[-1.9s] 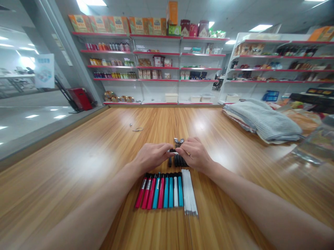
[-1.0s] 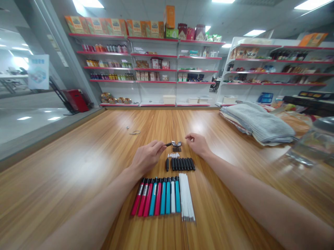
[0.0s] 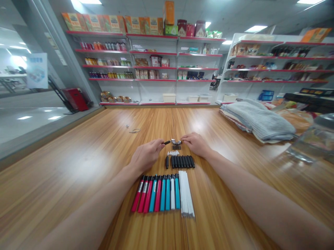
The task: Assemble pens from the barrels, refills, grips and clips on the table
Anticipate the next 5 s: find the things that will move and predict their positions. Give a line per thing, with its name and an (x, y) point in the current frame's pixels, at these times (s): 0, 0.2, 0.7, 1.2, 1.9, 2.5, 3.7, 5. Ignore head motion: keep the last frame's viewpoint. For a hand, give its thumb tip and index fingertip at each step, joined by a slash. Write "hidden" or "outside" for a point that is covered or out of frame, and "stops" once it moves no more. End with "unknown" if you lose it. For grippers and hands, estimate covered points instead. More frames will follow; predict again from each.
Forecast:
white pen with black grip: (165, 143) (166, 144) (166, 146) (167, 146) (169, 148) (170, 149) (168, 146) (169, 150)
small metal pen tip: hidden hidden hidden (183, 139) (177, 143) (177, 143) (175, 143) hidden
left hand: (164, 147)/(164, 145) (164, 148)/(165, 147) (165, 149)/(164, 150) (165, 150)/(165, 149) (167, 152)/(167, 149) (168, 152)/(168, 150) (167, 150)/(167, 148) (169, 151)/(164, 154)
right hand: (186, 141)/(181, 141) (190, 141)/(186, 142) (192, 142)/(190, 141) (188, 138)/(183, 139) (180, 141)/(178, 142) (179, 141)/(178, 142) (178, 144)/(176, 142) (179, 150)/(169, 143)

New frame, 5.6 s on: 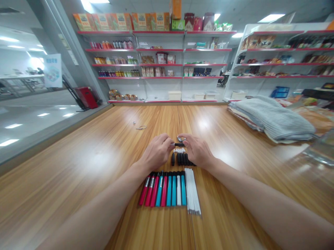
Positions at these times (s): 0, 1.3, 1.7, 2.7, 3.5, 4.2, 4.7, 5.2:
white pen with black grip: (176, 144) (177, 145) (176, 145) (178, 146) (176, 146) (176, 148) (160, 133) (169, 143)
left hand: (174, 146)/(174, 146) (175, 148)/(176, 146) (176, 148)/(176, 147) (177, 148)/(177, 147) (171, 148)/(171, 151) (171, 148)/(168, 152) (161, 135)/(163, 140) (171, 142)/(171, 140)
right hand: (185, 143)/(179, 137) (184, 144)/(180, 141) (184, 144)/(180, 142) (183, 144)/(180, 143) (181, 148)/(176, 145) (179, 143)/(186, 154) (179, 145)/(183, 143) (171, 169)/(166, 155)

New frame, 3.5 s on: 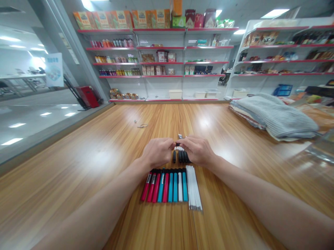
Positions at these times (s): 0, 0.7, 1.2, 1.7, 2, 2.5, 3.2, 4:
white pen with black grip: (177, 144) (177, 146) (161, 131) (170, 141) (171, 142) (170, 142) (177, 138) (177, 135)
small metal pen tip: hidden hidden (166, 123) (165, 124) (166, 125) (165, 124) (179, 117) (162, 154)
left hand: (172, 146)/(172, 149) (172, 146)/(170, 150) (162, 133)/(164, 138) (172, 140)/(172, 138) (173, 142)/(172, 140) (172, 143)/(171, 140) (178, 141)/(183, 145) (175, 140)/(181, 143)
right hand: (182, 146)/(177, 143) (180, 141)/(187, 152) (180, 143)/(184, 141) (172, 166)/(167, 153) (172, 165)/(169, 159) (172, 166)/(169, 160) (178, 157)/(172, 156) (185, 141)/(180, 132)

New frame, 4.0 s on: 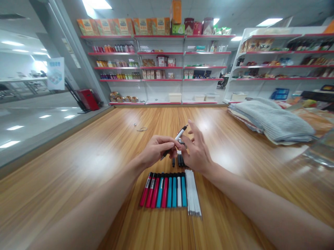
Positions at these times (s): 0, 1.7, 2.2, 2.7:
right hand: (184, 145)/(179, 136) (203, 138)/(199, 133) stops

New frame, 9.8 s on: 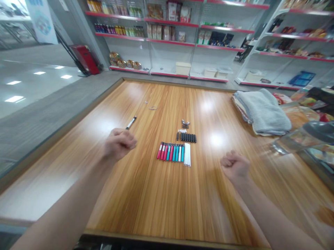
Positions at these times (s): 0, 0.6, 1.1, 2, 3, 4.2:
red pen barrel: (160, 151) (160, 151) (155, 147) (183, 124) (174, 118) (176, 119)
left hand: (132, 132)/(128, 140) (165, 140)/(157, 143) (159, 140)/(156, 141) (178, 125)/(177, 127) (176, 122)/(174, 122) (176, 122)/(176, 124)
right hand: (231, 157)/(242, 165) (205, 132)/(212, 134) (201, 125)/(204, 128) (183, 127)/(182, 128) (191, 125)/(190, 125) (194, 124)/(189, 122)

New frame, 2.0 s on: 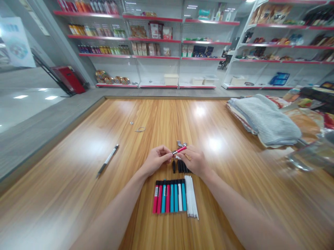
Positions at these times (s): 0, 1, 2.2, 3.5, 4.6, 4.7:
red pen barrel: (179, 151) (166, 144) (169, 145) stops
left hand: (172, 154)/(171, 155) (169, 149)/(167, 149) (169, 150)/(170, 150) (168, 148)/(169, 151) (169, 149)/(170, 150) (169, 149)/(170, 147)
right hand: (179, 155)/(177, 155) (189, 147)/(187, 147) (192, 146)/(186, 143) (192, 147)/(189, 145) (189, 149)/(188, 149) (189, 149)/(187, 149)

